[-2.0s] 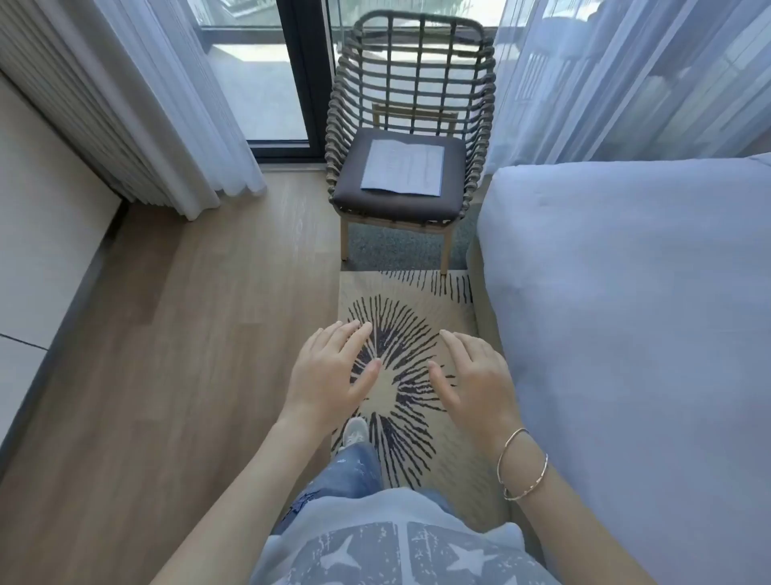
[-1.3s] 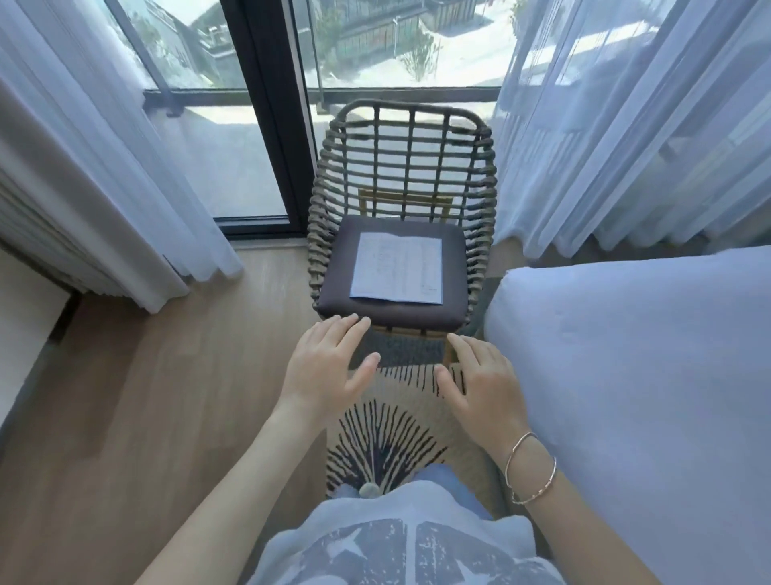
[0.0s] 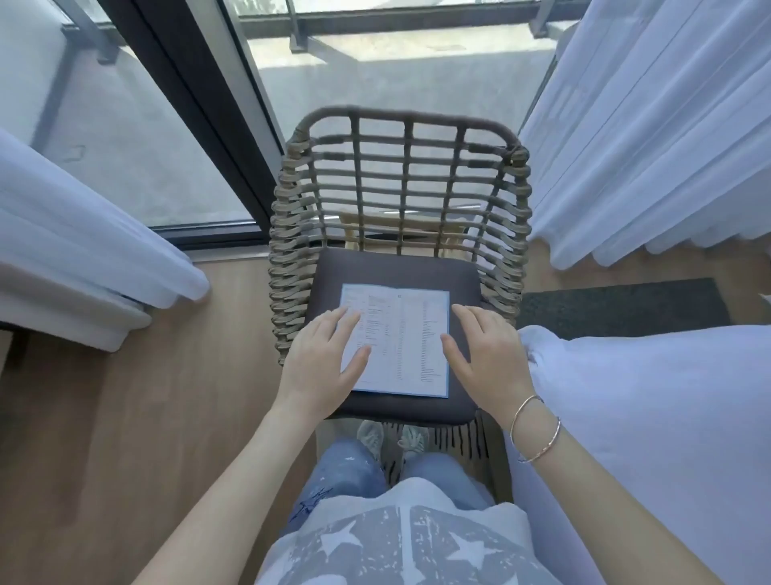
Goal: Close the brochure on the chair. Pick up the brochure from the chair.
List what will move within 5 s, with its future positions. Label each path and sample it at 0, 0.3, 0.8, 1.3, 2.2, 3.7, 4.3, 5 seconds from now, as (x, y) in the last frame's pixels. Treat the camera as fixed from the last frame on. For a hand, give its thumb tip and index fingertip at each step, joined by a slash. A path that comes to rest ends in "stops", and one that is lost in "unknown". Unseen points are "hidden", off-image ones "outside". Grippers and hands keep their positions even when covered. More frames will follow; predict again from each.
white brochure with blue border: (394, 340) (394, 340) (394, 340) (390, 338) (392, 339) (421, 338) stops
left hand: (363, 345)/(353, 315) (363, 338)/(356, 312) (371, 353)/(366, 334) (371, 358)/(365, 337) (364, 355)/(346, 337) (415, 358)/(419, 343) (416, 358)/(415, 339) (411, 311)/(408, 296)
right hand: (449, 338)/(459, 313) (431, 333)/(440, 312) (412, 350)/(418, 332) (413, 355)/(418, 335) (431, 359)/(440, 338) (443, 344)/(448, 326) (435, 353)/(437, 336) (417, 307)/(419, 292)

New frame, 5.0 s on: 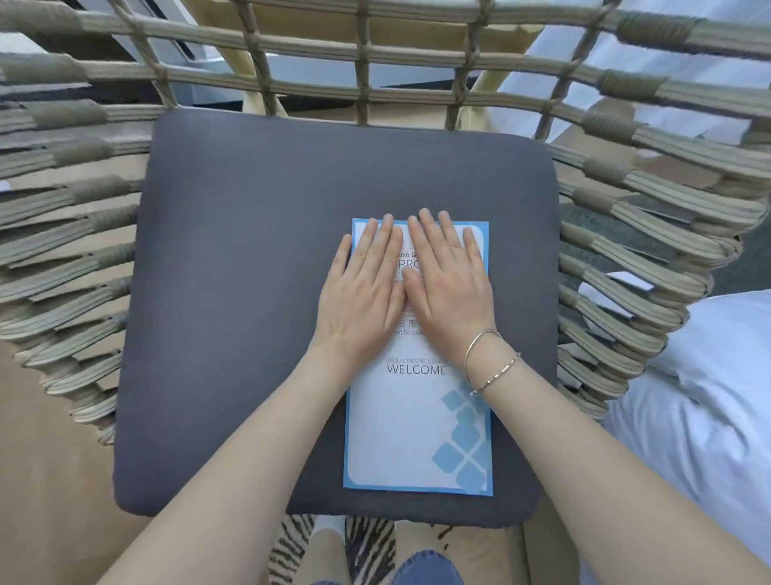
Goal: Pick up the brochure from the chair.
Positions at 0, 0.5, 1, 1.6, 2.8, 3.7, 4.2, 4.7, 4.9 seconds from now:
white brochure with blue border: (419, 352) (416, 351) (422, 350) (419, 343) (421, 361) (481, 403) hidden hidden hidden
left hand: (395, 274)/(389, 233) (376, 279)/(368, 233) (397, 374)/(389, 320) (386, 395)/(379, 343) (388, 396)/(343, 320) (387, 449)/(371, 304) unknown
right hand: (411, 263)/(416, 221) (443, 269)/(455, 223) (421, 365)/(436, 309) (421, 389)/(437, 340) (463, 374)/(492, 317) (591, 425)/(614, 329) unknown

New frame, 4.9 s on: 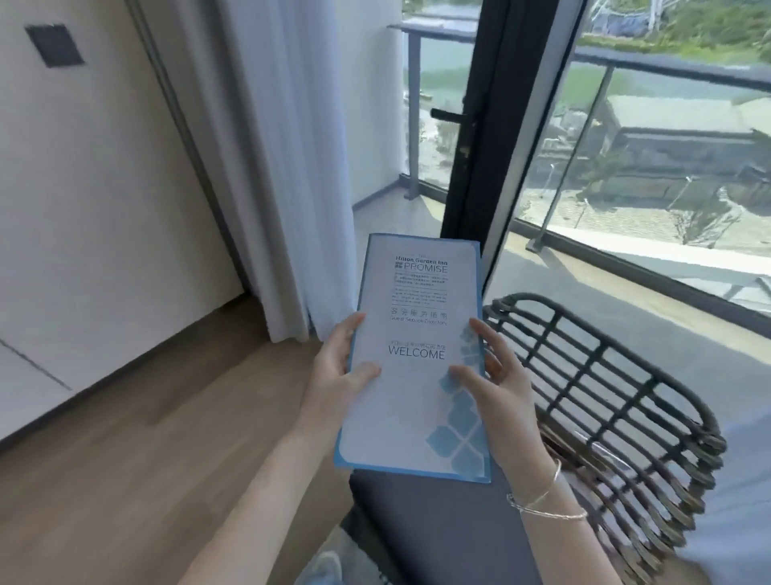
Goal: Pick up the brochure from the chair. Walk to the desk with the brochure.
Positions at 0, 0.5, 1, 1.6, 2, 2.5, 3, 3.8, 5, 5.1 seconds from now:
white brochure with blue border: (417, 352) outside hidden hidden hidden hidden hidden hidden hidden hidden
left hand: (377, 371)/(367, 318) outside unknown
right hand: (450, 375)/(466, 323) (34, 402)/(2, 342) outside unknown

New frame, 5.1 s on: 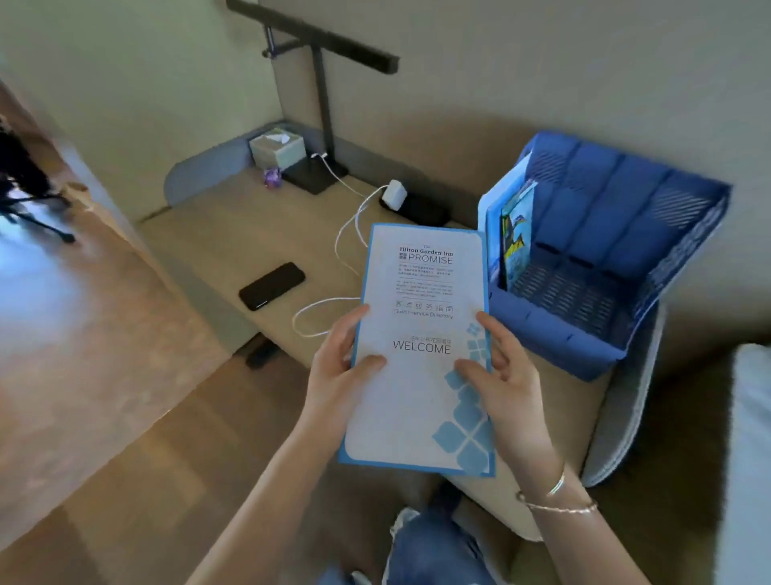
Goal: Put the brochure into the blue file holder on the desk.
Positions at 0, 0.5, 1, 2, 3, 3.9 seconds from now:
white brochure with blue border: (422, 345) (546, 265) (563, 209) (532, 218) (506, 215) (506, 220)
left hand: (381, 368)/(373, 317) (505, 271)/(517, 227) (517, 225)/(538, 182) (510, 258)/(525, 224) (504, 264)/(509, 223) (510, 263)/(510, 226)
right hand: (458, 365)/(475, 318) (569, 297)/(600, 261) (587, 244)/(615, 209) (551, 250)/(559, 210) (527, 249)/(536, 209) (525, 254)/(532, 216)

